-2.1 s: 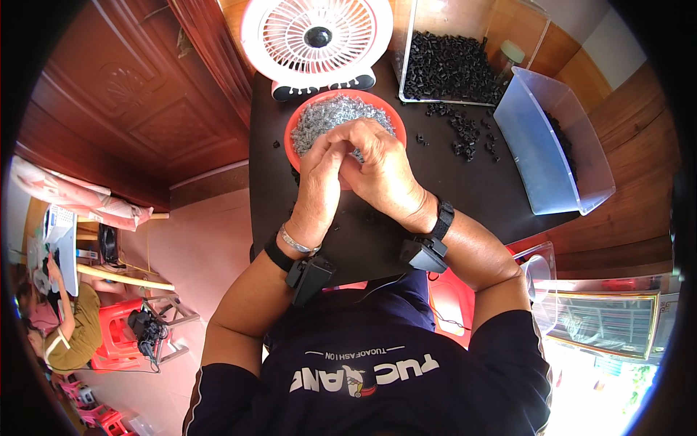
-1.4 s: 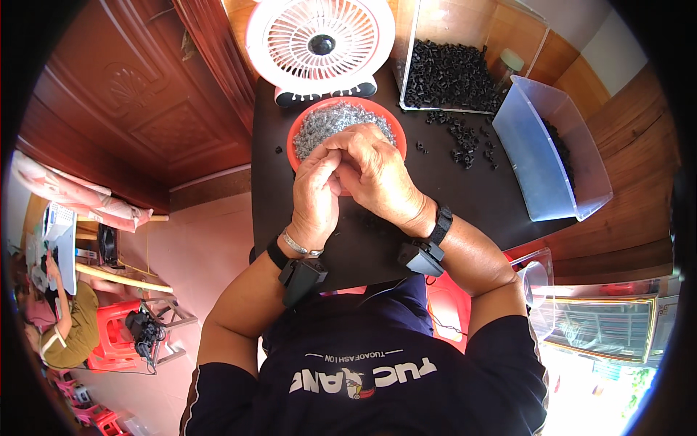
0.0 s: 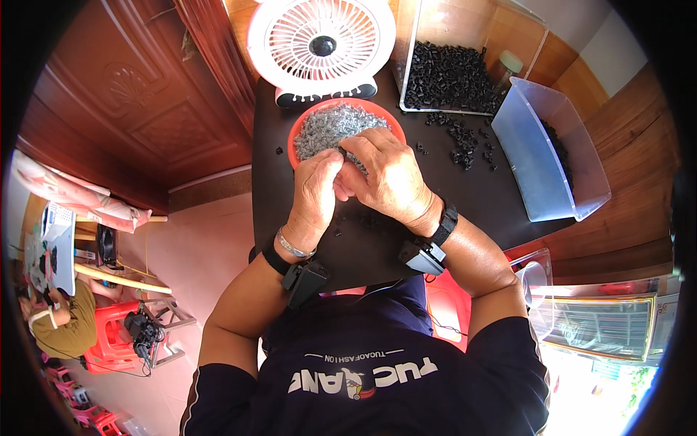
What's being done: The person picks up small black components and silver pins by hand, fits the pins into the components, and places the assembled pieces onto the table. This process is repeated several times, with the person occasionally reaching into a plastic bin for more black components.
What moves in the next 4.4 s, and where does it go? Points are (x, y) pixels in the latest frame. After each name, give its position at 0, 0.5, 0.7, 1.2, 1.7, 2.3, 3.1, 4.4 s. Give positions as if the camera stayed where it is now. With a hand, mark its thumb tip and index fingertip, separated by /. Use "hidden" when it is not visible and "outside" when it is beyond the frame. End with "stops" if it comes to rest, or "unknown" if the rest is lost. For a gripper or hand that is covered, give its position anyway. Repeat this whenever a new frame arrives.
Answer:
right hand: (348, 166)/(349, 147) (341, 170)/(348, 156) (340, 170)/(346, 158) (348, 164)/(357, 152) (348, 168)/(348, 149) (347, 164)/(352, 144) (346, 156)/(343, 152) (352, 168)/(352, 162)

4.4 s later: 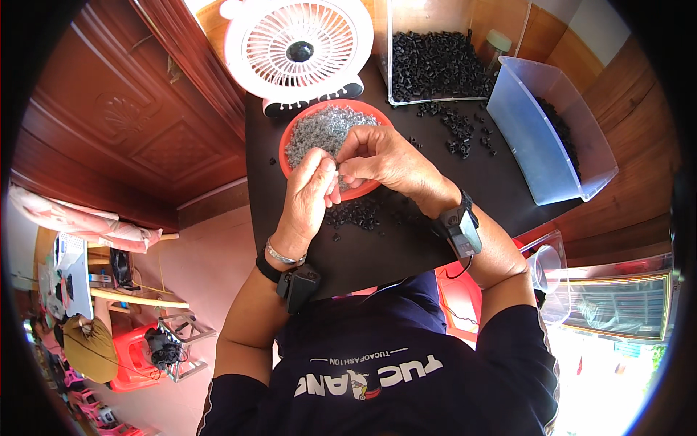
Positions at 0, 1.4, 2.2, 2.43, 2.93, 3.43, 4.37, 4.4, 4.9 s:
left hand: (328, 157)/(335, 173) (327, 160)/(333, 179) (344, 169)/(343, 182) (338, 165)/(341, 182) (340, 162)/(336, 176) (325, 162)/(345, 152) (333, 159)/(352, 160) (329, 157)/(347, 160) (339, 160)/(348, 168)
right hand: (343, 171)/(342, 165) (346, 174)/(343, 168) (356, 172)/(353, 167) (355, 175)/(352, 169) (356, 169)/(353, 167) (344, 182)/(327, 165) (341, 172)/(331, 149) (340, 170)/(331, 148) (500, 73)/(507, 63)

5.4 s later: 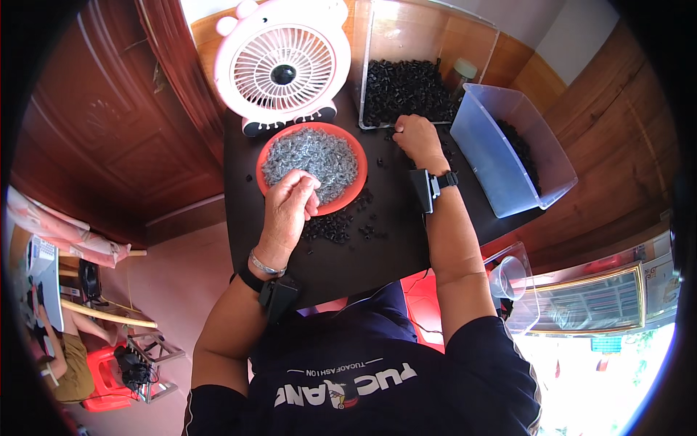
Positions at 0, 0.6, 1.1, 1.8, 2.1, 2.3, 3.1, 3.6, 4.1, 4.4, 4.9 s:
small black plastic component: hidden (345, 139) (304, 170) (314, 177) (319, 179) (322, 181) hidden hidden (302, 172) (311, 184) (321, 185)
small silver pin: hidden hidden hidden hidden (316, 156) (309, 165) (307, 166) (311, 164) (315, 163) (321, 163) (319, 178)
left hand: (309, 177)/(319, 188) (303, 171)/(315, 172) (300, 172)/(311, 180) (287, 172)/(299, 184) (299, 173)/(309, 183) (319, 186)/(320, 187) (291, 169)/(301, 183) (298, 171)/(308, 178) (304, 176)/(306, 176) (313, 188)/(312, 183) (318, 190)/(321, 192)
right hand: (400, 133)/(401, 131) (353, 146)/(348, 133) (314, 185)/(307, 164) (326, 163)/(323, 156) (321, 158)/(318, 157) (314, 166)/(311, 164) (315, 171)/(307, 164) (313, 184)/(300, 170) (322, 169)/(319, 159) (326, 167)/(321, 158) (322, 184)/(319, 176)

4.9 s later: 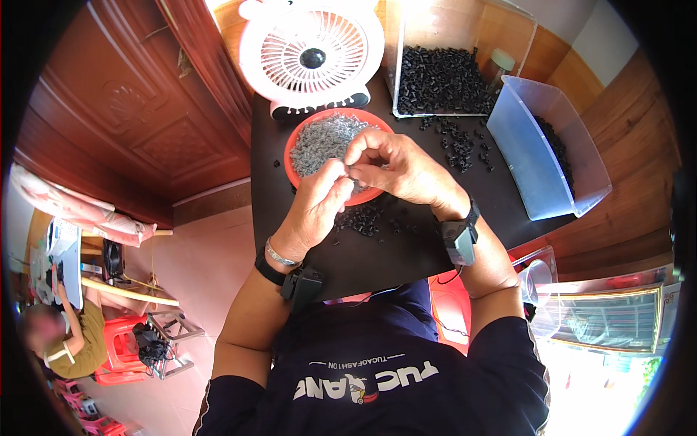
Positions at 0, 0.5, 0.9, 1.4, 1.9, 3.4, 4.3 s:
small black plastic component: (350, 175) (319, 165) (319, 163) (319, 160) (322, 156) hidden hidden
small black plastic component: hidden hidden hidden hidden (408, 148) (333, 151) (343, 169)
left hand: (346, 181)/(349, 183) (308, 157)/(327, 163) (317, 155)/(333, 166) (312, 156)/(321, 171) (315, 152)/(323, 166) (322, 156)/(336, 162) (335, 167)/(342, 176)
right hand: (351, 174)/(348, 166) (328, 179)/(322, 156) (333, 174)/(330, 153) (425, 147)/(427, 143) (417, 158)/(421, 153) (338, 148)/(332, 146) (349, 171)/(348, 165)

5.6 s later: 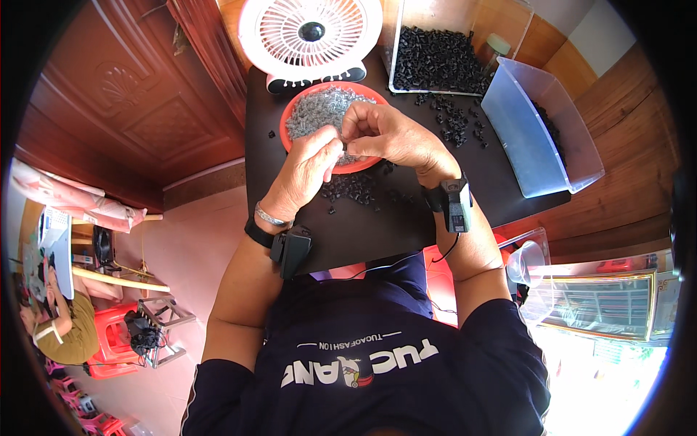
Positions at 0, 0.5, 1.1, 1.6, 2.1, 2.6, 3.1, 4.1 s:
left hand: (341, 139)/(338, 157) (335, 136)/(335, 151) (334, 136)/(335, 153) (333, 136)/(334, 152) (335, 137)/(334, 155) (341, 142)/(336, 150) (331, 133)/(325, 139) (348, 152)/(340, 154)

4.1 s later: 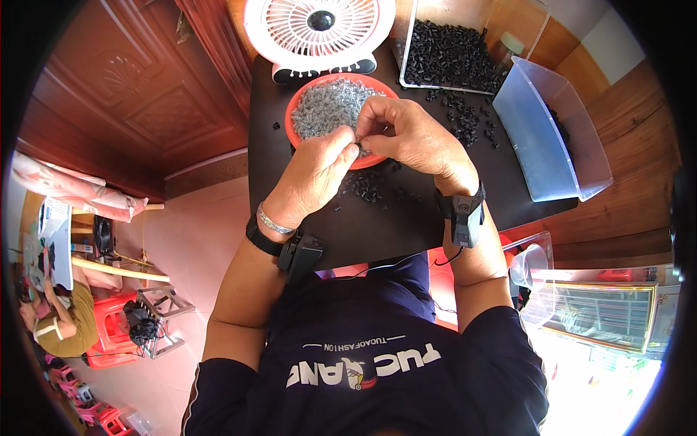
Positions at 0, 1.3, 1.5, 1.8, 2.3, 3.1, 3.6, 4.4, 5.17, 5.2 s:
small black plastic component: (358, 145) hidden hidden hidden hidden hidden (338, 127) (339, 141) stops
left hand: (356, 148)/(348, 149) (333, 125)/(348, 124) (332, 123)/(350, 137) (326, 118)/(344, 137) (325, 115)/(353, 125) (324, 123)/(348, 113) (320, 122)/(345, 114) (322, 127)/(349, 148) (314, 126)/(340, 156) (314, 126)/(340, 156)
right hand: (368, 145)/(367, 138) (344, 134)/(337, 122) (345, 134)/(338, 122) (341, 129)/(334, 117) (337, 124)/(337, 108) (331, 134)/(332, 119) (330, 136)/(330, 119) (331, 161)/(325, 131) (330, 169)/(322, 127) (329, 169)/(322, 129)

